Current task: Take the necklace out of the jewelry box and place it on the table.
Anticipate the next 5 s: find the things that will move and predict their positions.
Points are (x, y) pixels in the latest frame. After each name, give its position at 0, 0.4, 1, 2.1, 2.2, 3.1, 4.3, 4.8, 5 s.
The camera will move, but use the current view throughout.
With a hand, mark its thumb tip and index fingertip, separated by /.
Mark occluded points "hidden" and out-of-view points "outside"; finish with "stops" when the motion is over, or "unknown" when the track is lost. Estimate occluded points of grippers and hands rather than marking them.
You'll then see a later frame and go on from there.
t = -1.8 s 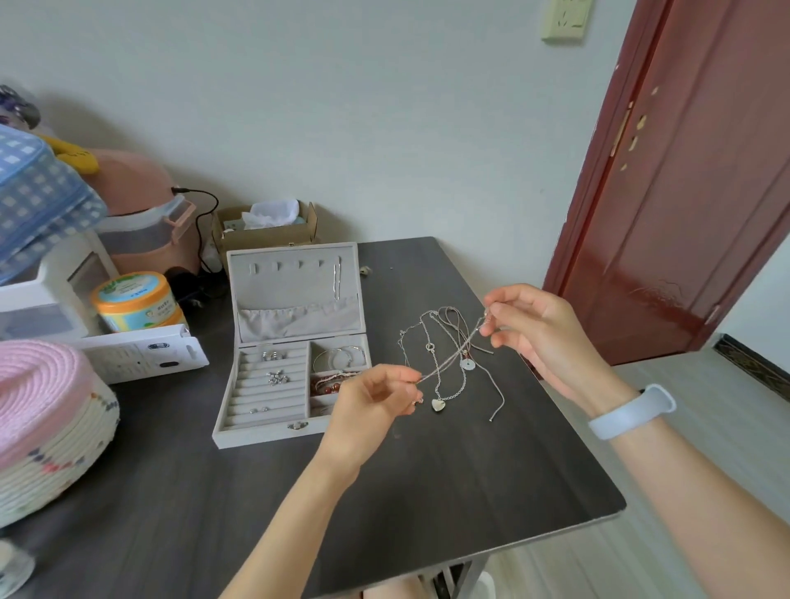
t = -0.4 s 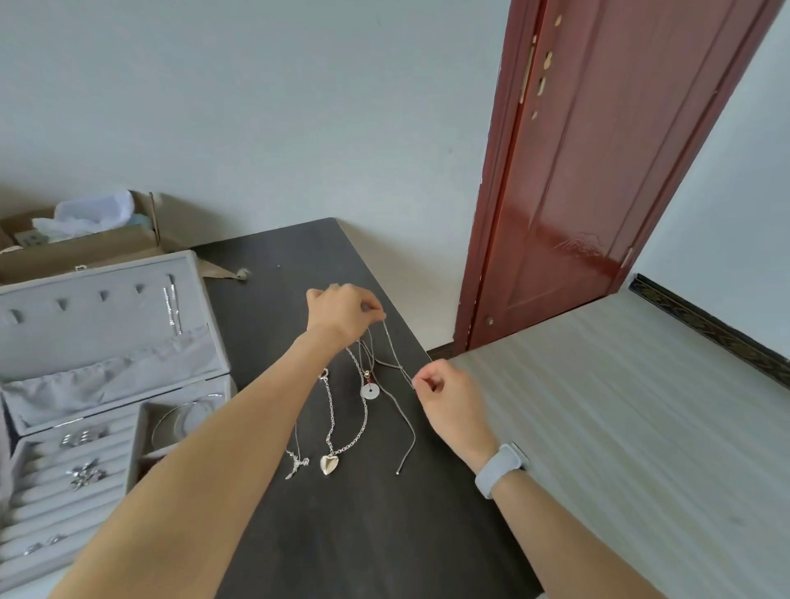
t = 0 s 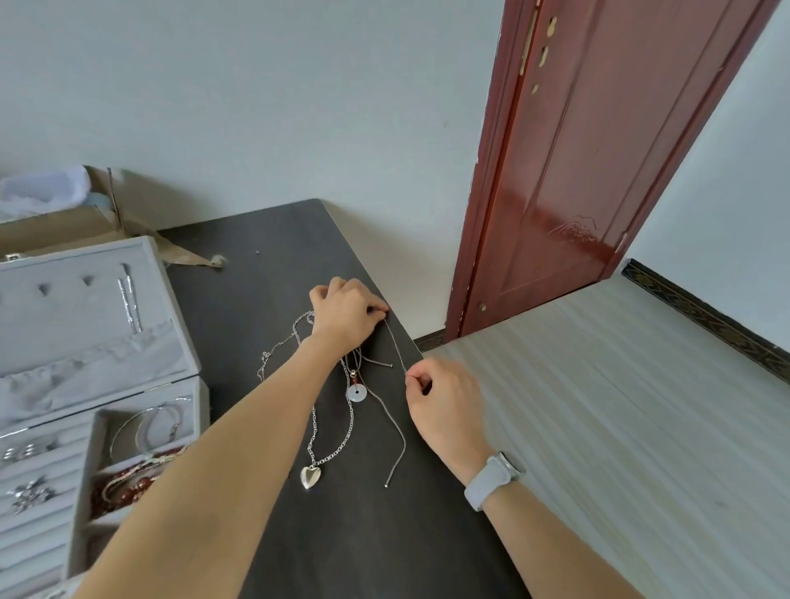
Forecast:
silver necklace with teardrop pendant: (396, 345) (408, 365) hidden (398, 352) stops
thin silver necklace with oval pendant: (130, 300) (130, 300) (130, 300) (129, 276) (128, 277) (61, 273) (239, 389) (248, 401) (254, 413)
left hand: (380, 304)/(389, 304) (394, 348)/(399, 323) (287, 345)/(287, 312) (4, 289)/outside (2, 289)/outside outside (127, 321)/(136, 340) (207, 321)/(218, 324) (214, 346)/(222, 343)
right hand: (411, 376)/(405, 379) (412, 405)/(415, 367) (331, 385)/(338, 336) (118, 281)/(132, 284) (112, 276)/(126, 282) outside (297, 512)/(254, 537) (234, 495)/(234, 463) (246, 497)/(239, 471)

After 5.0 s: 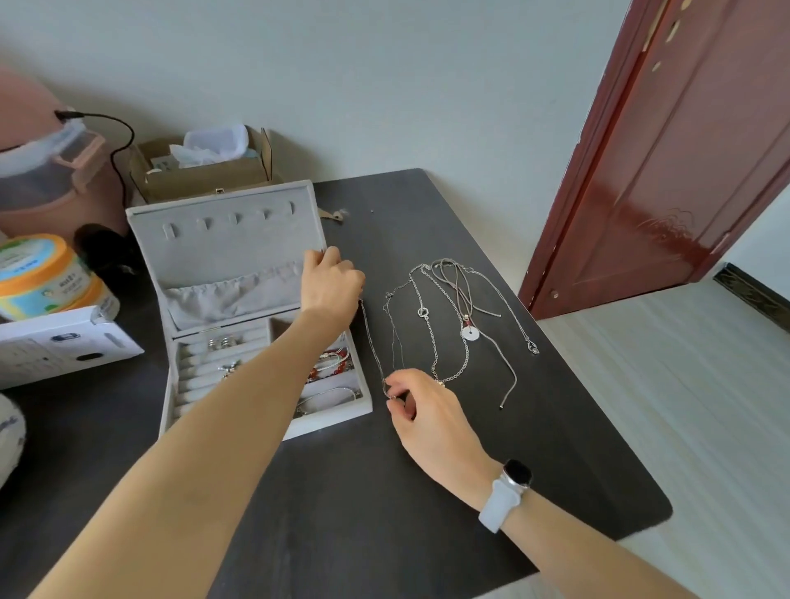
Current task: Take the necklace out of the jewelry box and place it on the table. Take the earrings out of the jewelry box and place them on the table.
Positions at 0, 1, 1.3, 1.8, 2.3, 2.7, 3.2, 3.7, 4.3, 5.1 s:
thin silver necklace with oval pendant: (372, 343) (352, 349) stops
small silver hoop earring: (212, 343) (212, 343) (212, 343) (212, 343) (221, 335) (185, 357) (176, 508) (175, 497) stops
small silver hoop earring: (226, 342) (226, 342) (226, 342) (226, 342) (232, 331) (236, 344) (202, 497) (186, 492) stops
left hand: (353, 280)/(355, 279) (375, 341)/(376, 311) (242, 365)/(245, 344) (190, 391)/(192, 365) (210, 360)/(209, 353) (169, 367)/(174, 356) (159, 503)/(168, 487) (148, 487)/(157, 466) (199, 371)/(201, 345) (218, 357)/(221, 357)
right hand: (391, 392)/(384, 374) (391, 440)/(397, 397) (348, 408)/(346, 380) (223, 335)/(224, 316) (230, 328)/(233, 324) (237, 349)/(234, 343) (202, 494)/(204, 480) (185, 478)/(199, 474) (232, 356)/(219, 342) (243, 352)/(251, 358)

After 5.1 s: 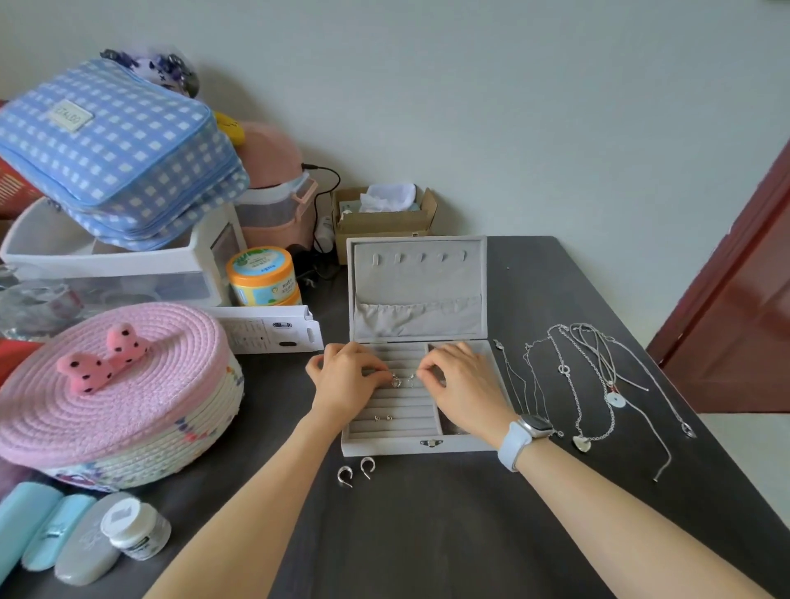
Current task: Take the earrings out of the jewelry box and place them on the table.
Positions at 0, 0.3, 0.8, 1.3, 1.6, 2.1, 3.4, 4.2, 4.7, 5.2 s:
silver drop earring: (395, 380) (385, 388) (403, 529) (403, 547) (407, 513) (418, 517) (411, 490) stops
silver drop earring: (413, 377) (431, 386) (455, 491) (448, 552) (439, 505) (432, 512) (434, 484) stops
small silver stud earring: (377, 419) (377, 419) (377, 419) (377, 419) (377, 419) (377, 419) (377, 419) (382, 418) (408, 452) (480, 478)
small silver stud earring: (389, 417) (389, 417) (389, 417) (389, 417) (389, 417) (389, 417) (389, 417) (391, 418) (447, 444) (487, 477)
left hand: (388, 366)/(388, 366) (378, 372)/(379, 373) (407, 510)/(410, 520) (413, 529)/(423, 534) (411, 489)/(421, 487) (411, 493)/(420, 501) (405, 468)/(420, 451) (375, 408)/(380, 406) (398, 451)/(406, 448) (475, 466)/(482, 465)
right hand: (418, 366)/(421, 373) (440, 375)/(438, 379) (452, 469)/(453, 482) (441, 532)/(436, 542) (434, 480)/(427, 486) (435, 484)/(429, 497) (432, 454)/(425, 444) (388, 414)/(388, 413) (443, 448)/(448, 452) (488, 475)/(486, 479)

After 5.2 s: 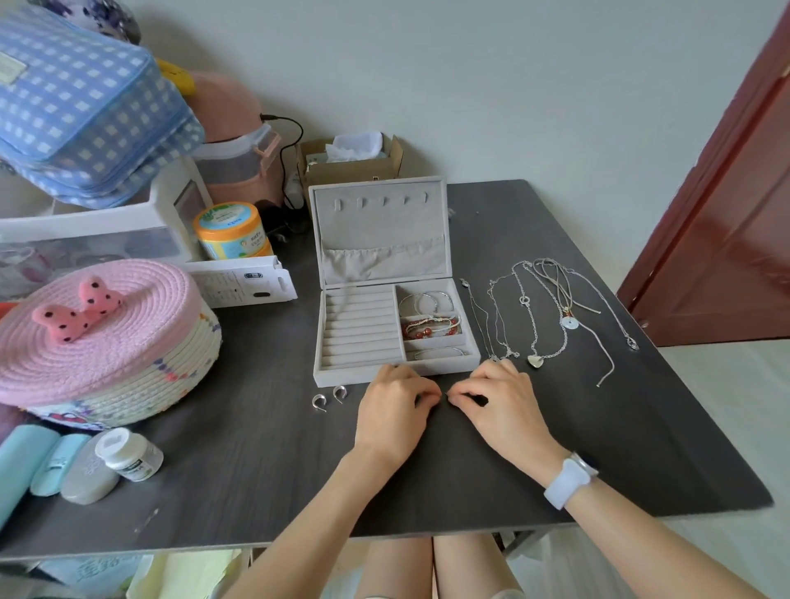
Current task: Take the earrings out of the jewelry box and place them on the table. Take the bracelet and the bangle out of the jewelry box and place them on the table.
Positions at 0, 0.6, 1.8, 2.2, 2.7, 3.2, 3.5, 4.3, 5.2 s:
small silver stud earring: (441, 395) (436, 384) stops
silver bangle: (433, 304) (433, 304) (426, 303) (420, 300) (453, 271) (479, 287) (483, 287) (479, 290) (285, 455)
silver bangle: (418, 305) (418, 305) (418, 305) (418, 305) (418, 305) (420, 309) (419, 308) (408, 246) (260, 456)
left hand: (435, 384)/(442, 384) (423, 394)/(432, 382) (400, 322)/(387, 301) (402, 320)/(386, 304) (405, 293)/(401, 284) (392, 289)/(393, 295) (394, 283)/(399, 288) (400, 262)/(398, 261) (228, 445)/(234, 445)
right hand: (449, 393)/(446, 397) (453, 387)/(448, 385) (425, 291)/(421, 287) (448, 303)/(437, 301) (465, 263)/(461, 263) (496, 281)/(489, 281) (500, 282)/(494, 282) (499, 288)/(491, 282) (309, 425)/(305, 429)

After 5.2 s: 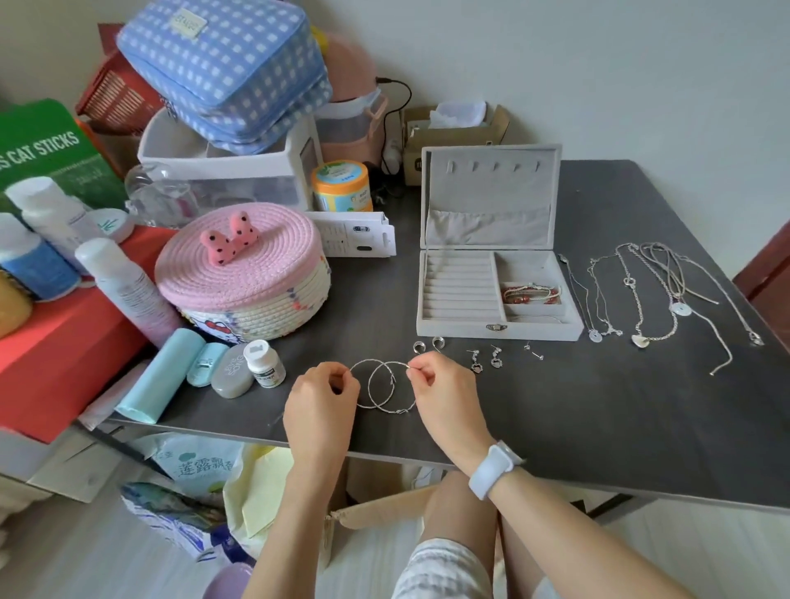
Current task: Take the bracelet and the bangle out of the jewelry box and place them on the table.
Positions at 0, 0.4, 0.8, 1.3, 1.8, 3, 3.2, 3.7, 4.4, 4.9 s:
pale cord bracelet with red beads: (530, 293) (530, 293) (530, 293) (523, 287) (558, 249) (487, 393) (476, 391) stops
red bead bracelet: (528, 298) (528, 298) (528, 298) (528, 298) (528, 298) (528, 298) (523, 289) (549, 270) (546, 411) (539, 410)
left hand: (342, 371)/(346, 372) (346, 360)/(336, 339) (483, 305)/(469, 275) (485, 303)/(466, 276) (487, 302)/(468, 276) (483, 431)/(492, 416) (475, 426)/(484, 414) (472, 385)/(474, 363) (528, 444)/(530, 422) (506, 309)/(494, 295)
right hand: (414, 365)/(408, 368) (431, 352)/(426, 346) (542, 283)/(534, 273) (532, 268)/(533, 274) (569, 232)/(567, 233) (546, 284)/(540, 279) (545, 274)/(553, 270) (569, 260)/(564, 256) (539, 377)/(528, 368) (577, 295)/(569, 294)

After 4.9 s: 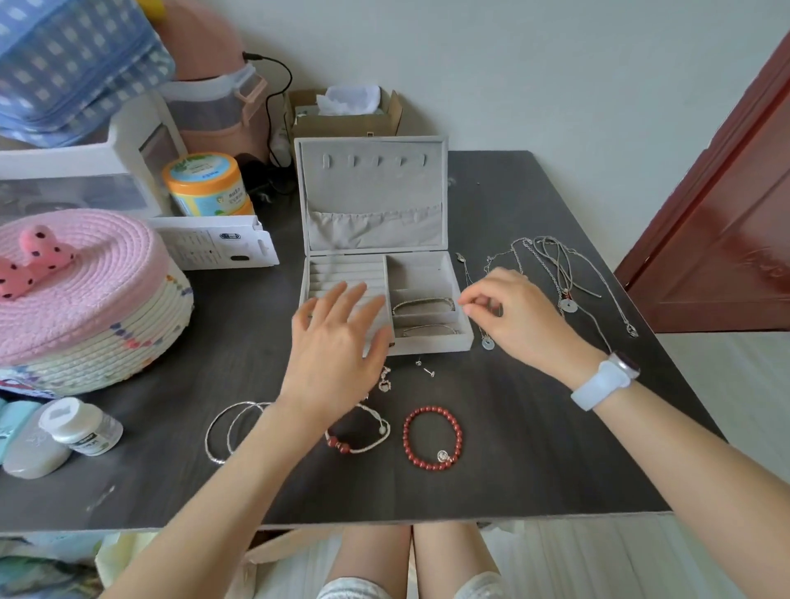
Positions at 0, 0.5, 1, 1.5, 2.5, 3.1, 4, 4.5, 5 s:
thin silver chain bracelet: (427, 329) (427, 329) (423, 322) (435, 282) (515, 421) (527, 444) (523, 428) stops
left hand: (384, 328)/(378, 309) (380, 314)/(370, 303) (380, 311)/(368, 299) (379, 313)/(369, 303) (489, 404)/(499, 410) (502, 417)/(506, 418) (508, 454)/(495, 437) (391, 325)/(377, 296) (375, 318)/(365, 292)
right hand: (464, 304)/(456, 302) (409, 328)/(404, 330) (429, 332)/(434, 335) (434, 282)/(438, 283) (521, 396)/(524, 404) (549, 430)/(536, 438) (537, 431)/(532, 398) (455, 305)/(449, 298) (404, 325)/(401, 325)

